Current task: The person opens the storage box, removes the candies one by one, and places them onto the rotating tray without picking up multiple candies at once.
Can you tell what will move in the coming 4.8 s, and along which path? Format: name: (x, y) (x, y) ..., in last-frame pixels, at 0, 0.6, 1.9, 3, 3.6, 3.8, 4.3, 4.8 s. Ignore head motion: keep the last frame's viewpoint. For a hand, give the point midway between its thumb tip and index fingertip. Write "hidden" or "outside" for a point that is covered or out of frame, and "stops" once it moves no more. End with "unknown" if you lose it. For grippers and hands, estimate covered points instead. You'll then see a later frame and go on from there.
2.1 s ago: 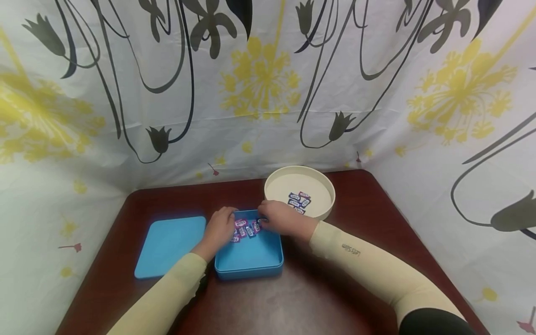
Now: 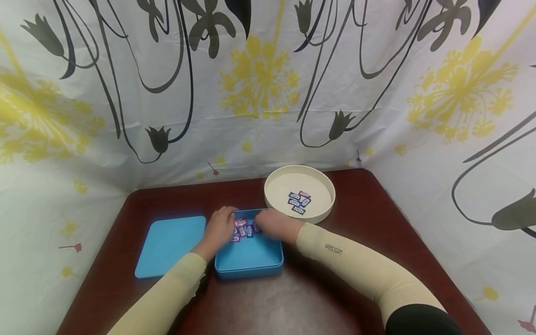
pink wrapped candy: hidden hidden (259, 222) (272, 203) (276, 193) (277, 191) (279, 193) (283, 203)
right hand: (263, 231) (263, 230) (261, 224) (274, 205) (280, 196) (281, 194) (284, 196) (288, 204)

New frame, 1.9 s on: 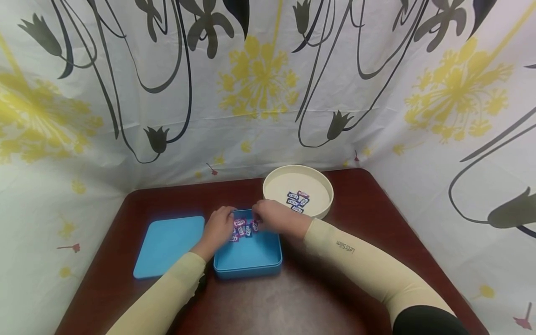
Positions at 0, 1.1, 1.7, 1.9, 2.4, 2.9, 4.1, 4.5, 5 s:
pink wrapped candy: (258, 221) (271, 203) (275, 193) (275, 191) (278, 193) (282, 202) stops
right hand: (260, 224) (273, 205) (278, 196) (279, 194) (283, 195) (287, 204) (294, 187) (295, 187) (268, 207)

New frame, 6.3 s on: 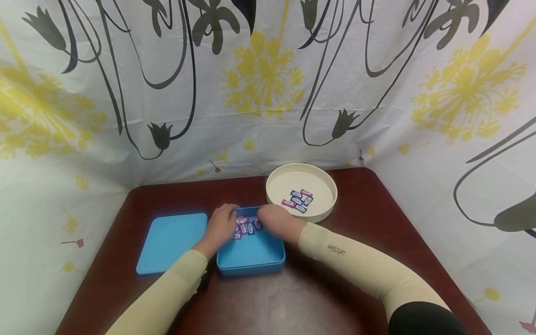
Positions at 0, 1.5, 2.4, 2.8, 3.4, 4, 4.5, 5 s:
dark blue wrapped candy: hidden hidden (262, 215) (263, 211) (282, 199) (293, 192) (301, 183) (305, 179)
right hand: (266, 220) (264, 226) (264, 218) (267, 214) (286, 203) (299, 194) (308, 186) (313, 183)

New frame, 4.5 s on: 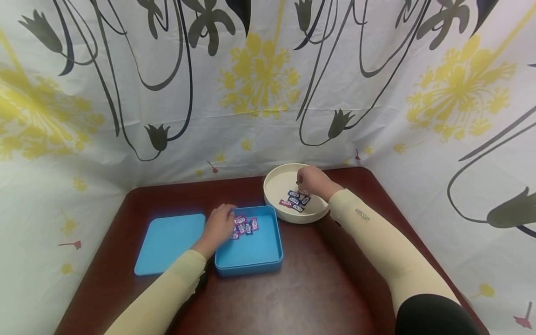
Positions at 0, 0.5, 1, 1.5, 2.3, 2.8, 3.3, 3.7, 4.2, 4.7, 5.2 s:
dark blue wrapped candy: (298, 182) (302, 179) (301, 177) (303, 182) (304, 189) stops
right hand: (305, 186) (309, 182) (309, 180) (311, 186) (310, 190) (300, 187) (267, 203) (257, 213) (255, 221) (256, 225) (255, 225)

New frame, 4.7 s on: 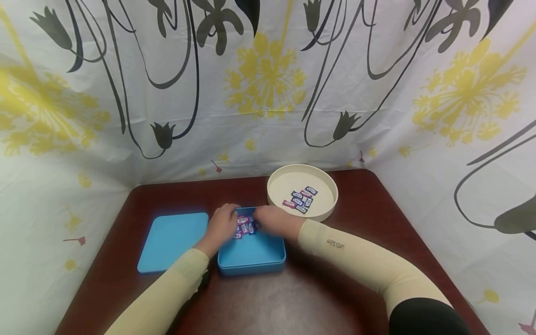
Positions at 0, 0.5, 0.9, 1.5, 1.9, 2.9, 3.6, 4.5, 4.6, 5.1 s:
pink wrapped candy: hidden hidden hidden hidden hidden (257, 215) (260, 212) (274, 198) (276, 195) (284, 188)
right hand: (259, 225) (259, 226) (259, 227) (261, 230) (261, 229) (260, 219) (262, 215) (278, 201) (281, 200) (288, 193)

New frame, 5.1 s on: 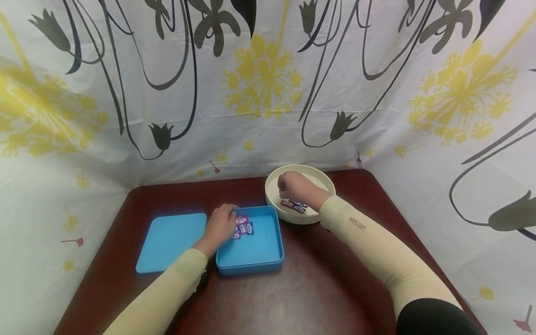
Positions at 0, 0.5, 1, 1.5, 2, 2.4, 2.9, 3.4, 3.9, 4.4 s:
right hand: (286, 193) (291, 188) (292, 191) (291, 197) (292, 200) (291, 199) (286, 195) (262, 204) (252, 219) (251, 227)

